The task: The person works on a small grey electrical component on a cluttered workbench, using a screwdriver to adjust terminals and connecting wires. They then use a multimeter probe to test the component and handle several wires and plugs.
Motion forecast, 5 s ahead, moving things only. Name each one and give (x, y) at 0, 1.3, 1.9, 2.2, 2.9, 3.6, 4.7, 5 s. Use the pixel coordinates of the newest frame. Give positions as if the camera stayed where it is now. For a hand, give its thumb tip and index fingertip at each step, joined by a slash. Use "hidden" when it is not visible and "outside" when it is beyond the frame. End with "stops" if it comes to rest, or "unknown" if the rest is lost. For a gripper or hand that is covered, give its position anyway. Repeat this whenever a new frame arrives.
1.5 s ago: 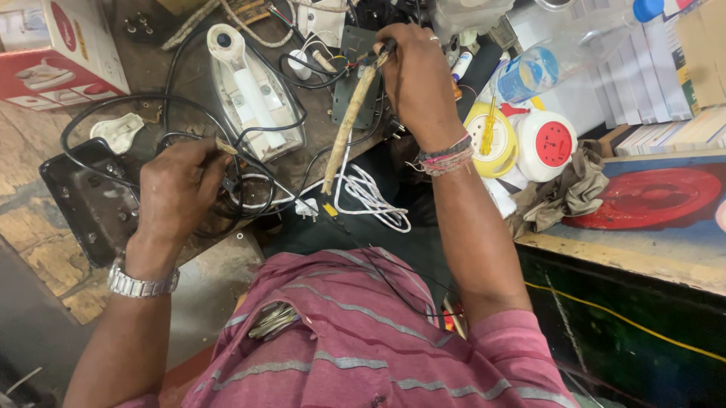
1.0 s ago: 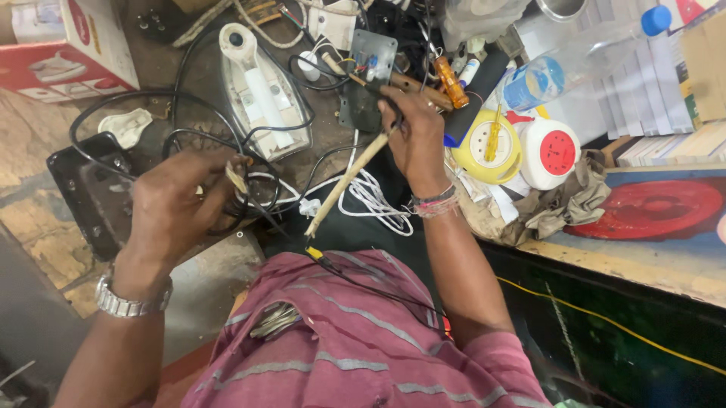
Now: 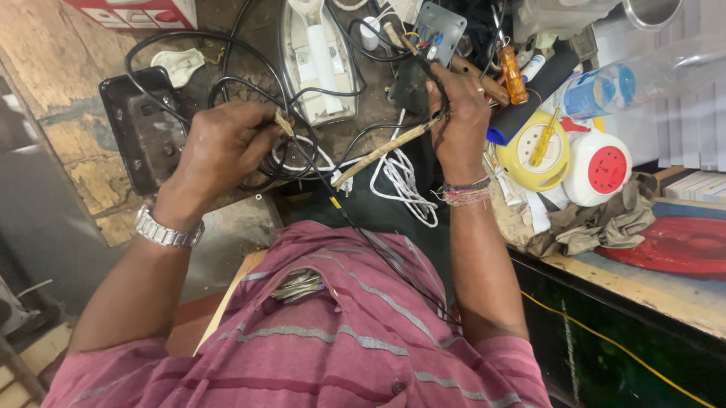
test probe with long taped lead: (422, 62) (411, 59) (417, 66) (469, 61) (461, 50) (455, 46) (443, 91) (441, 92)
test probe with taped tip and black lead: (286, 126) (304, 137) (300, 132) (299, 134) (295, 134) (293, 134) (291, 148) (287, 150)
left hand: (277, 132)/(274, 115) (290, 136)/(283, 130) (286, 138)/(284, 129) (283, 140)/(285, 126) (281, 139)/(283, 126) (277, 139)/(282, 125) (275, 152)/(276, 138) (271, 153)/(275, 137)
right hand: (430, 84)/(435, 67) (428, 102)/(425, 69) (426, 95)/(430, 71) (473, 71)/(484, 57) (465, 56)/(467, 35) (457, 45)/(460, 33) (450, 106)/(458, 96) (449, 107)/(454, 96)

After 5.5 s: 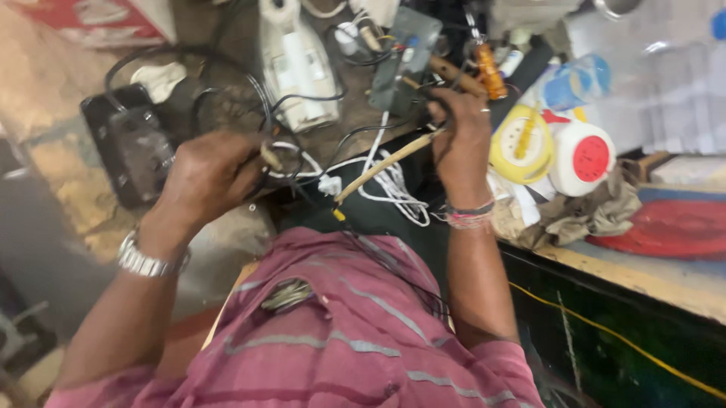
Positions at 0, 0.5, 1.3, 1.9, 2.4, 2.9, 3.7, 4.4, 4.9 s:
test probe with long taped lead: (424, 93) (428, 89) (429, 89) (426, 90) (426, 91) (422, 92) (419, 92) (416, 105) (416, 105)
test probe with taped tip and black lead: (272, 159) (278, 133) (290, 124) (305, 139) (293, 137) (289, 136) (286, 139) stops
left hand: (256, 162)/(264, 141) (266, 137)/(267, 120) (277, 126)/(275, 114) (289, 141)/(285, 131) (275, 140)/(273, 131) (274, 140)/(276, 126) (273, 143)/(271, 130) stops
right hand: (439, 111)/(437, 92) (441, 103)/(445, 85) (442, 103)/(444, 86) (437, 103)/(439, 88) (432, 104)/(436, 89) (428, 103)/(432, 89) (423, 105)/(426, 90) (423, 120)/(426, 104) (426, 120)/(428, 104)

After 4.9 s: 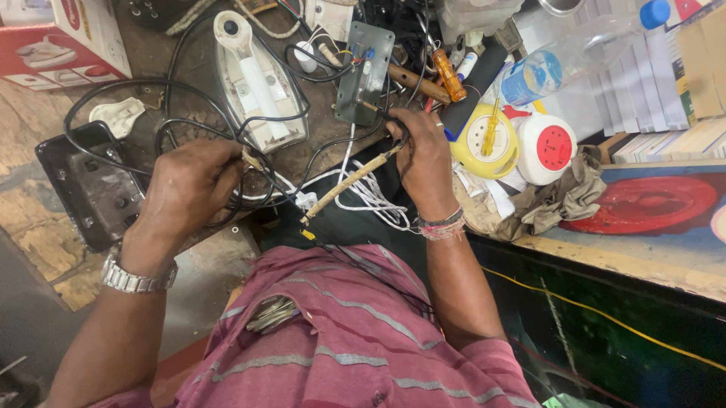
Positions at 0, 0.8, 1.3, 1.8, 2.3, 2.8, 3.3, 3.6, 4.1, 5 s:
test probe with long taped lead: (382, 113) (383, 114) (393, 79) (392, 72) (392, 66) (383, 24) (400, 20) (399, 21) (415, 64) (423, 138)
test probe with taped tip and black lead: (255, 163) (255, 164) (254, 162) (254, 162) (252, 163) (239, 152) (241, 137) (246, 139) (277, 169) (372, 141)
left hand: (239, 166)/(239, 152) (239, 167)/(239, 152) (239, 167)/(239, 151) (239, 166)/(239, 152) (238, 167)/(237, 154) (231, 160)/(229, 147) (235, 144)/(222, 137) (239, 149)/(227, 139) (256, 169)/(261, 149) (341, 212)/(349, 166)
right hand: (393, 127)/(393, 112) (392, 126)/(395, 111) (402, 97)/(404, 79) (399, 85)/(400, 70) (406, 79)/(401, 62) (391, 34)/(394, 23) (405, 29)/(407, 18) (405, 31)/(404, 18) (416, 74)/(418, 56) (415, 187)/(428, 153)

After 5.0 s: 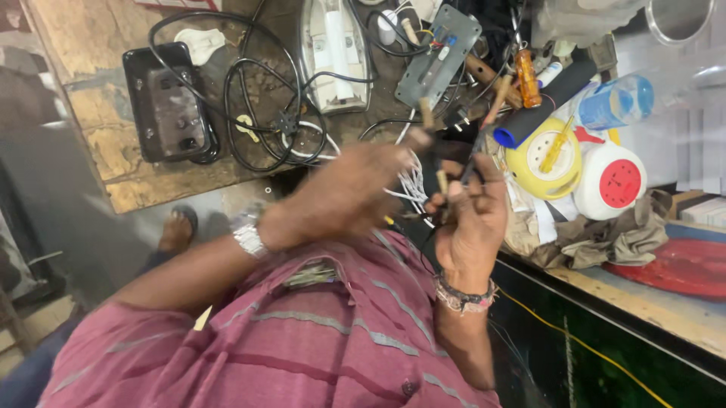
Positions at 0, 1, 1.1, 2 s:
test probe with long taped lead: (481, 138) (504, 184) (502, 182) (484, 172)
test probe with taped tip and black lead: (429, 127) (493, 175) (491, 176) (468, 165)
black plug with black cord: (286, 122) (319, 55) (334, 40) outside
left hand: (377, 192)/(399, 146) (336, 76)/(326, 30) (358, 53)/(356, 12) (406, 9)/outside
right hand: (458, 187)/(481, 156) (477, 198)/(481, 183) (472, 201)/(476, 187) (449, 196)/(453, 184)

